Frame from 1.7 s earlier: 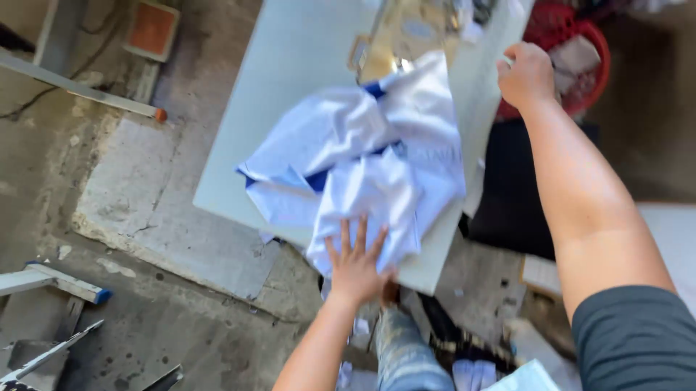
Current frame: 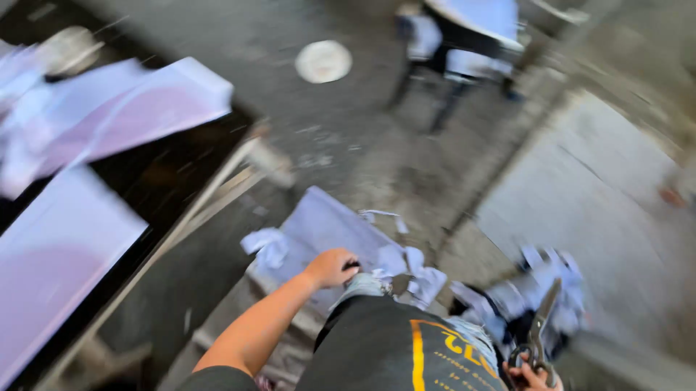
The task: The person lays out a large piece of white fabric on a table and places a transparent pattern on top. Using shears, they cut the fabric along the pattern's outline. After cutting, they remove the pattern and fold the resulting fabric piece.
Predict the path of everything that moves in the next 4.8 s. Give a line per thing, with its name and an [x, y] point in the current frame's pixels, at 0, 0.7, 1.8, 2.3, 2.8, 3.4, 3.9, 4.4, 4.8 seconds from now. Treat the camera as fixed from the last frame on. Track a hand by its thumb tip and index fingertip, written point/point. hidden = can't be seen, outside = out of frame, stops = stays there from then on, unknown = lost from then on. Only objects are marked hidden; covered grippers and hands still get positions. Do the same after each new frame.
metal shears with dark handles: [536, 337] [204, 170] [146, 153] stops
pale lilac cut shirt panel: [136, 109] [136, 109] [136, 109] [136, 109] [136, 109] [128, 111] [111, 109] [113, 113] [109, 109]
left hand: [357, 273]/[357, 265] outside outside outside outside outside outside outside outside
right hand: [512, 348]/[512, 337] [221, 172]/[226, 175] [113, 208]/[107, 192] [205, 261]/[218, 252] [190, 217]/[198, 210] [190, 119]/[196, 115] [180, 121]/[180, 114] [186, 125]/[189, 119] [181, 123]/[185, 118]

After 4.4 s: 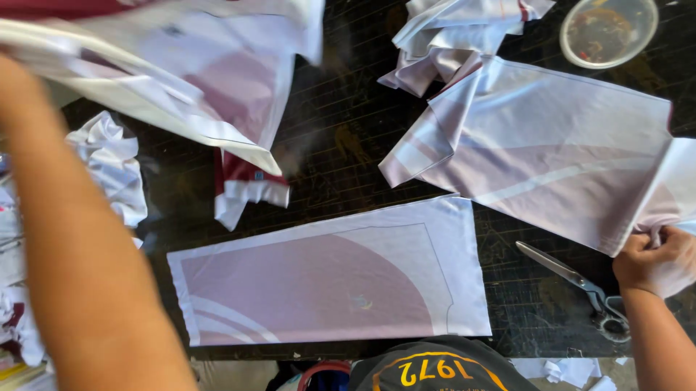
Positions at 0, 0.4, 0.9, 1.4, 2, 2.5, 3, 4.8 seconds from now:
maroon and white printed jersey piece: [207, 81] [208, 111] [248, 125] stops
folded pale pink shirt pattern piece: [433, 60] [433, 60] [433, 60] [433, 60] [446, 17] outside outside [101, 371]
pale lilac cut shirt panel: [549, 152] [554, 151] [571, 157] stops
left hand: [26, 47]/[36, 47] [154, 143]/[155, 142] [405, 322]/[406, 311] [396, 262]/[394, 254] [396, 59]/[394, 62] outside outside [2, 324]/outside
right hand: [649, 240]/[661, 233] [645, 234]/[654, 226] [600, 316]/[622, 321] [553, 319]/[592, 312] [555, 289]/[598, 297] [555, 284]/[590, 291] [441, 360]/[472, 342] [317, 299]/[315, 288]

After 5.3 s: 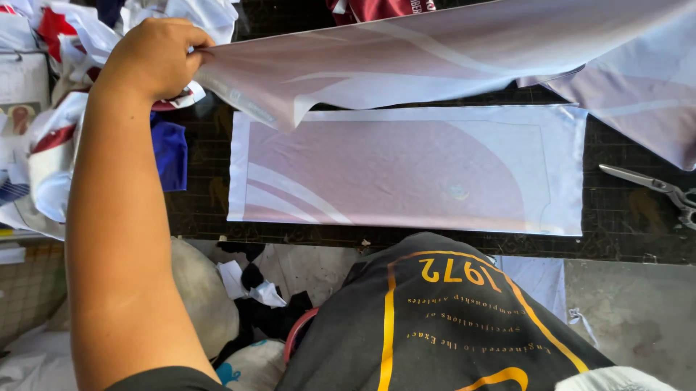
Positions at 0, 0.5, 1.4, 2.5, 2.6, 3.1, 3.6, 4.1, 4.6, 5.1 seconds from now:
folded pale pink shirt pattern piece: [413, 60] [392, 87] [379, 175] [369, 176] [369, 174] [383, 178] [390, 181] stops
left hand: [202, 53]/[212, 50] [192, 109]/[199, 100] [253, 221]/[252, 218] [242, 223]/[238, 219] stops

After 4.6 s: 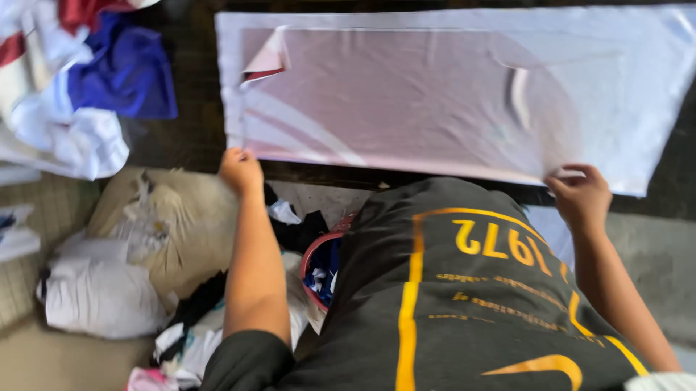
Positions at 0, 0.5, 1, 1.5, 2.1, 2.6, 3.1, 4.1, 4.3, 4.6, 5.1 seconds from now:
metal shears with dark handles: outside outside outside outside outside outside outside [679, 192] [579, 245] [516, 245] [526, 219]
folded pale pink shirt pattern piece: [419, 103] [418, 105] [421, 100] [419, 103] [408, 114] [426, 102] stops
left hand: [247, 154]/[244, 150] [245, 154]/[241, 152] [299, 82]/[286, 65] [284, 59]/[257, 45] [404, 159]/[395, 139] [405, 158]/[397, 139] [405, 159]/[396, 137] [434, 169]/[437, 154] [471, 194]/[494, 174] [470, 197]/[505, 175] [473, 197]/[506, 174]
right hand: [549, 181]/[562, 172] [552, 185]/[560, 174] [548, 181]/[557, 173] [550, 181]/[560, 172] [602, 115]/[613, 114] [609, 125]/[636, 106] outside [655, 229]/[672, 219] [554, 249]/[554, 260] [496, 264]/[501, 272] [508, 241]/[517, 247]

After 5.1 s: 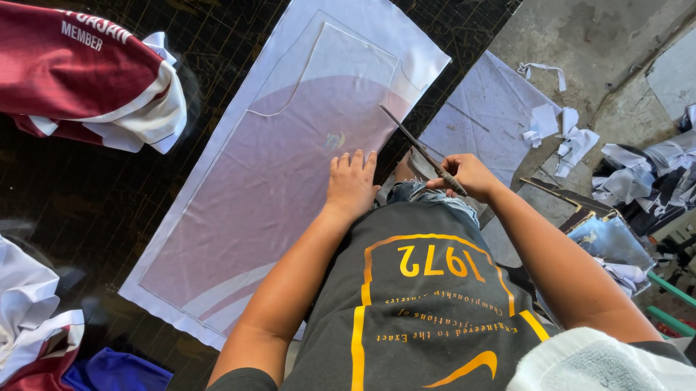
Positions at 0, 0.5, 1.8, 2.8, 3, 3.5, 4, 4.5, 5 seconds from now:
metal shears with dark handles: [425, 155] [421, 154] [396, 159] [390, 132] [389, 132] [407, 126] [437, 95] [427, 94] [405, 73]
left hand: [377, 189]/[372, 154] [377, 190]/[372, 154] [367, 193]/[366, 157] [340, 174]/[356, 160] [339, 174]/[357, 161] [347, 176]/[359, 161] [369, 168]/[368, 149] [383, 164]/[371, 148] [387, 162]/[372, 147]
right hand: [429, 187]/[442, 180] [428, 184]/[442, 176] [376, 186]/[393, 192] [356, 144]/[367, 158] [352, 141]/[363, 155] [380, 139]/[391, 152] [447, 120]/[460, 111] [458, 111]/[470, 99] [436, 90]/[450, 77]

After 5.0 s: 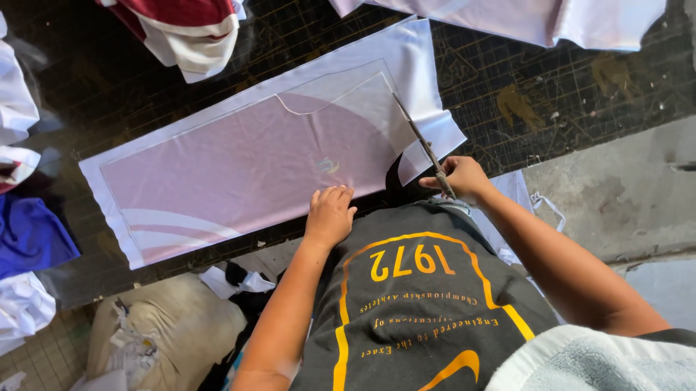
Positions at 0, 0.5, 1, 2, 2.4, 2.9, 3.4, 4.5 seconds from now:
metal shears with dark handles: [424, 147] [412, 128] [405, 120] [450, 67] [413, 48] [405, 52] [381, 64] [357, 103]
large white fabric with pink print: [272, 152] [272, 152] [272, 152] [272, 152] [272, 152] [272, 152] [251, 160] [245, 170]
left hand: [354, 211]/[351, 191] [355, 207]/[352, 190] [355, 205]/[351, 189] [379, 169]/[376, 153] [384, 165]/[379, 154] [384, 165]/[380, 156] [382, 164]/[379, 154] [387, 168]/[372, 155]
right hand: [423, 185]/[441, 183] [408, 160]/[428, 162] [400, 154]/[417, 153] [470, 90]/[472, 73] [455, 51]/[449, 24] [445, 57]/[441, 27] [414, 64]/[412, 45] [388, 117]/[392, 102]

